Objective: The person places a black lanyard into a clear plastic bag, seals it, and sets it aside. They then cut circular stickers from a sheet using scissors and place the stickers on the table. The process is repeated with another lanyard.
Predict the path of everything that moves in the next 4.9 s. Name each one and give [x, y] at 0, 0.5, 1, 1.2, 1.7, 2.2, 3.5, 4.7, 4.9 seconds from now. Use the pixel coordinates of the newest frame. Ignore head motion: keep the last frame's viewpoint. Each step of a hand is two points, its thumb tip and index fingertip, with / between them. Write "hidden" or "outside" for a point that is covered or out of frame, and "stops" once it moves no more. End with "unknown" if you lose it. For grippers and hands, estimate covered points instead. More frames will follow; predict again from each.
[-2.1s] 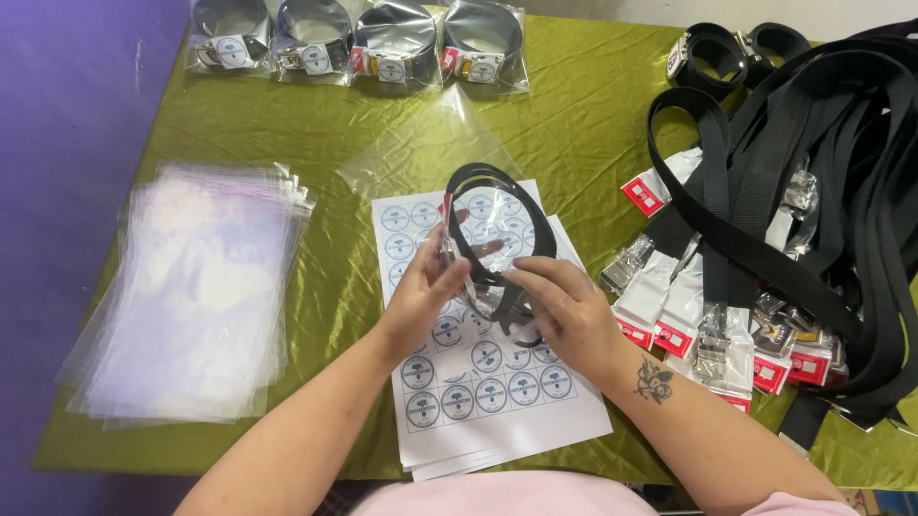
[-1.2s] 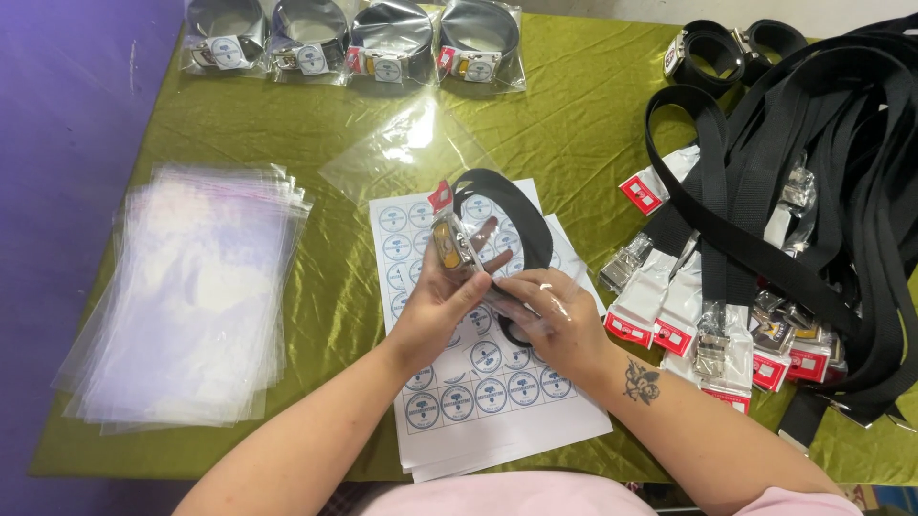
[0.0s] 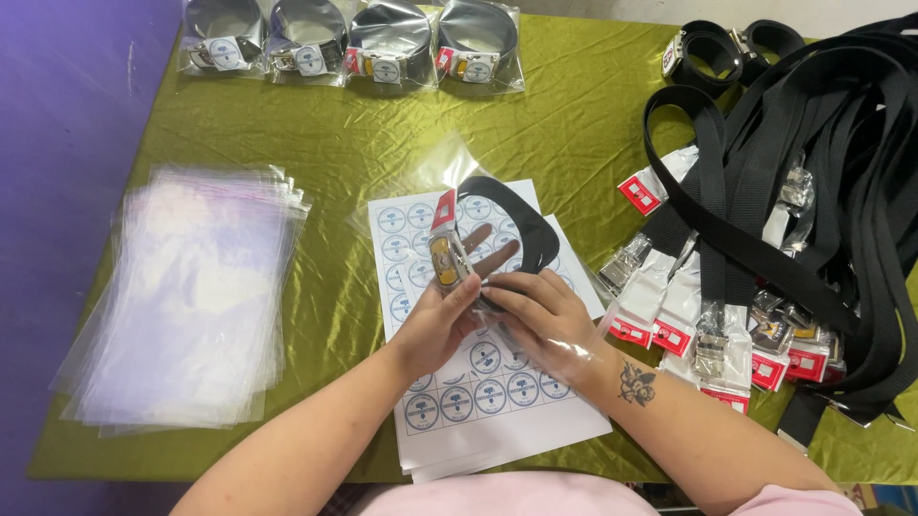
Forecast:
black belt with yellow-emblem buckle and red tag: [492, 241] [469, 247] [483, 238] [479, 237] [490, 242] [491, 237] [436, 207] stops
clear plastic bag: [470, 232] [433, 226] [507, 266] [499, 256] [518, 270] [529, 260] [475, 204] stops
black-handled scissors: [507, 322] [507, 322] [507, 322] [507, 322] [507, 322] [507, 322] [507, 322] [511, 264] [524, 265]
cut-out round blue logo sticker: hidden hidden hidden hidden hidden hidden hidden [493, 313] [468, 284]
left hand: [476, 275]/[490, 229] [397, 235]/[447, 203] [463, 284]/[499, 241] [417, 234]/[448, 202] [465, 261]/[465, 212] [437, 244]/[469, 223] [423, 219]/[375, 167] [494, 323]/[501, 308] [473, 294]/[477, 277]
right hand: [496, 310]/[479, 293] [491, 318]/[484, 296] [493, 315]/[492, 294] [490, 309]/[498, 272] [491, 310]/[485, 290] [505, 298]/[508, 282] [622, 210]/[612, 204] [539, 286]/[541, 262] [535, 293]/[532, 277]

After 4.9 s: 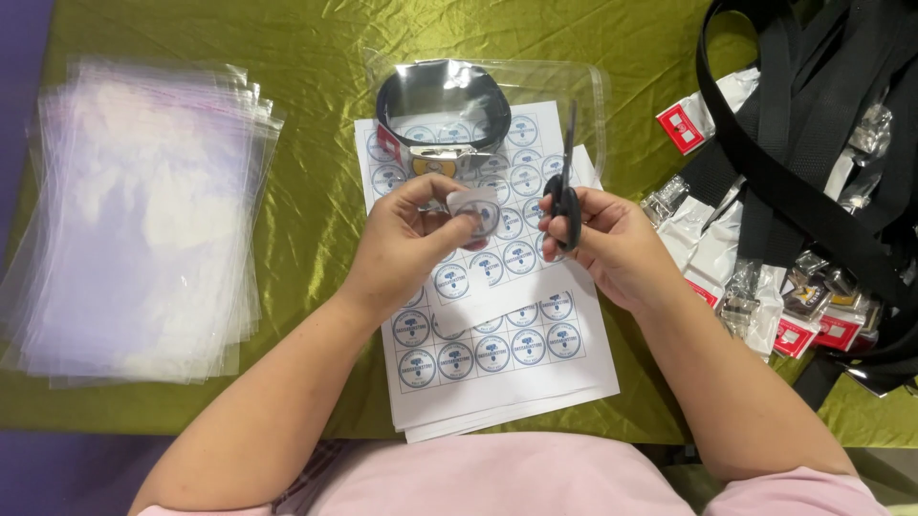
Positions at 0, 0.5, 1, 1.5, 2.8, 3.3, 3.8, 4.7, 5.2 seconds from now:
black-handled scissors: [565, 193] [567, 217] [492, 260] [485, 256] [506, 263] [511, 264] [516, 267] [519, 272] [505, 285]
cut-out round blue logo sticker: [475, 214] [510, 261] [462, 216] [480, 220] [484, 223] [488, 230] [488, 230] [464, 198] [528, 211]
left hand: [480, 225]/[486, 206] [513, 268]/[510, 263] [463, 219]/[458, 234] [485, 224]/[479, 241] [485, 228]/[478, 242] [491, 232]/[482, 245] [491, 234]/[481, 245] [470, 195]/[470, 182] [515, 219]/[514, 210]
right hand: [549, 226]/[546, 208] [528, 256]/[547, 238] [517, 307]/[494, 293] [509, 306]/[491, 287] [501, 303]/[510, 298] [502, 302]/[513, 295] [503, 300]/[514, 297] [554, 292]/[560, 274] [529, 252]/[532, 244]

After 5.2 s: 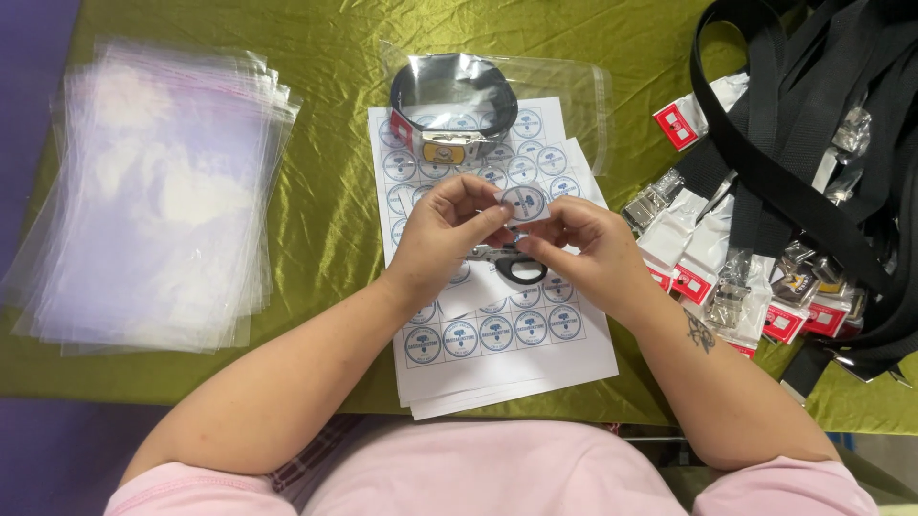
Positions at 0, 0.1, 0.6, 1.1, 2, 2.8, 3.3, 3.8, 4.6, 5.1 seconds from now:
black belt with yellow-emblem buckle and red tag: [453, 107] [453, 107] [453, 107] [454, 119] [460, 138] [463, 143] [463, 144] [463, 145] [475, 137] [480, 131]
clear plastic bag: [496, 110] [496, 110] [496, 110] [498, 119] [503, 143] [509, 151] [512, 150] [507, 149] [515, 109] [523, 94]
cut-out round blue logo sticker: [525, 204] [526, 204] [534, 216] [643, 135] [500, 188] [475, 196] [470, 201] [464, 202] [458, 209] hidden
left hand: [512, 210]/[511, 202] [516, 213]/[516, 208] [524, 233]/[519, 226] [457, 187]/[406, 99] [437, 198]/[430, 134] [443, 207]/[439, 147] [443, 208]/[439, 145] [441, 210]/[439, 145] [485, 215]/[476, 174] [448, 196]/[443, 157]
right hand: [525, 244]/[528, 236] [536, 227]/[539, 229] [546, 219]/[543, 210] [662, 131]/[658, 124] [524, 188]/[513, 175] [494, 203]/[494, 191] [497, 200]/[510, 199] [507, 218]/[486, 212] [683, 78]/[685, 61] [567, 83]/[569, 87]

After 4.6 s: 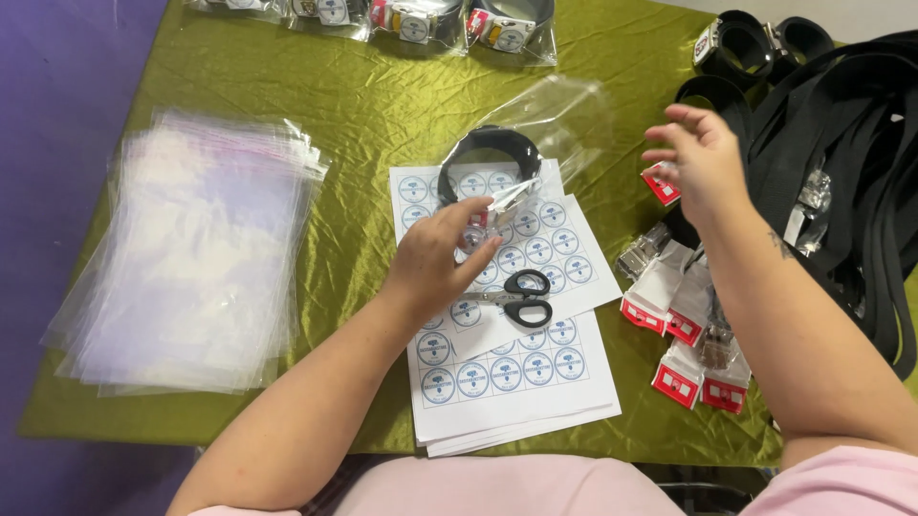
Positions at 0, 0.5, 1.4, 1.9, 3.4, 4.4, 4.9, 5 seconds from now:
black belt with yellow-emblem buckle and red tag: [489, 175] [494, 172] [541, 244] [535, 240] [523, 237] [521, 242] [521, 249] [515, 267]
clear plastic bag: [524, 152] [531, 141] [572, 205] [569, 198] [550, 190] [534, 193] [527, 241] [525, 259]
left hand: [500, 243]/[492, 207] [470, 224]/[466, 191] [501, 234]/[498, 216] [475, 220]/[477, 223] [463, 201]/[451, 191] [470, 201]/[476, 193] [463, 216]/[455, 221] [458, 205]/[452, 208]
right hand: [668, 126]/[669, 112] [570, 130]/[572, 133] [646, 191]/[649, 188] [612, 214]/[613, 204] [618, 209]/[635, 209] [617, 222]/[615, 201] [624, 227]/[615, 232] [614, 224]/[602, 229]

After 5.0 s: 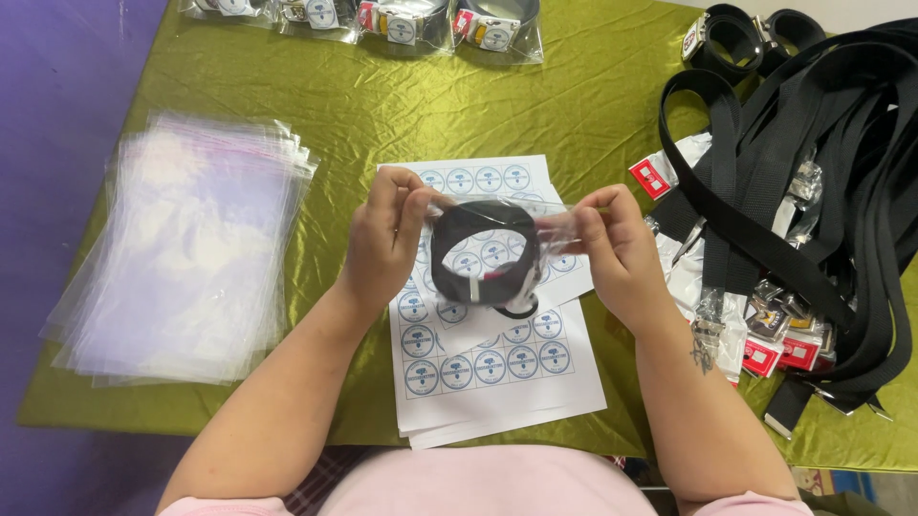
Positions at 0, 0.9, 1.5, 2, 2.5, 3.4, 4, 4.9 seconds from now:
black belt with yellow-emblem buckle and red tag: [485, 254] [493, 216] [494, 203] [496, 189] outside [584, 4] [583, 2] [593, 8]
clear plastic bag: [496, 247] [495, 213] [491, 194] [491, 179] outside [584, 5] [583, 3] [595, 11]
cut-out round blue logo sticker: hidden hidden hidden hidden [632, 24] [596, 37] [595, 37] [603, 28]
left hand: [423, 191]/[420, 196] [434, 196]/[471, 189] [439, 195]/[469, 184] [426, 184]/[462, 172] [434, 184]/[443, 169] [431, 182]/[435, 166] [431, 187]/[437, 168] [500, 245]/[504, 213]
right hand: [581, 209]/[571, 215] [542, 222]/[555, 197] [542, 217]/[543, 203] [535, 214]/[541, 197] outside [610, 17]/[626, 29] [625, 2]/[653, 10] [646, 79]/[658, 41]

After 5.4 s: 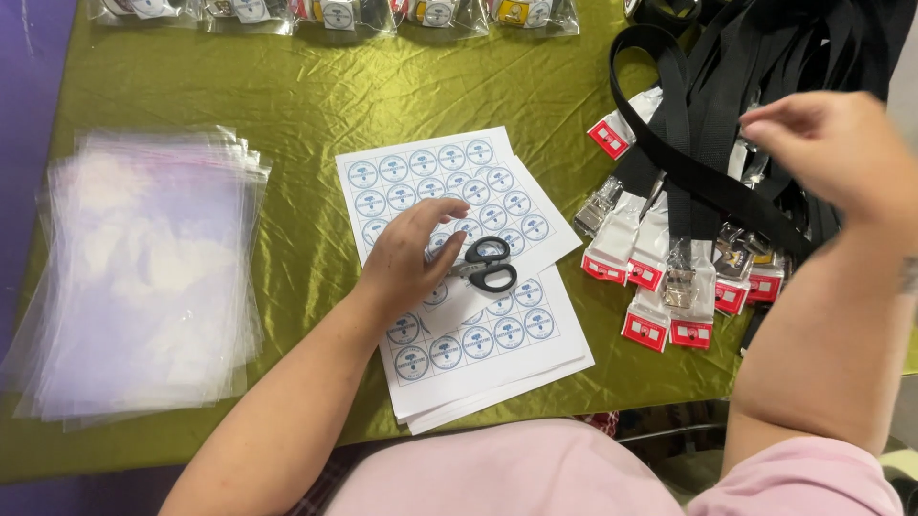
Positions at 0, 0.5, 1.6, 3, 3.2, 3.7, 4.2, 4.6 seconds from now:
black belt with dark-emblem silver buckle: [693, 212] [687, 188] [670, 11] [536, 182] [534, 185] [525, 221] [515, 227] [517, 231]
left hand: [463, 236]/[465, 210] [456, 239]/[462, 215] [471, 237]/[448, 181] [460, 245]/[467, 213] [468, 244]/[464, 218] [368, 178]/[389, 173] [426, 196]/[448, 204] [440, 203]/[460, 209]
right hand: [752, 130]/[744, 128] [656, 186]/[690, 168] outside [492, 218]/[486, 212] [495, 218]/[486, 213] [515, 217]/[511, 217] [506, 224]/[504, 232] [507, 222]/[509, 234]

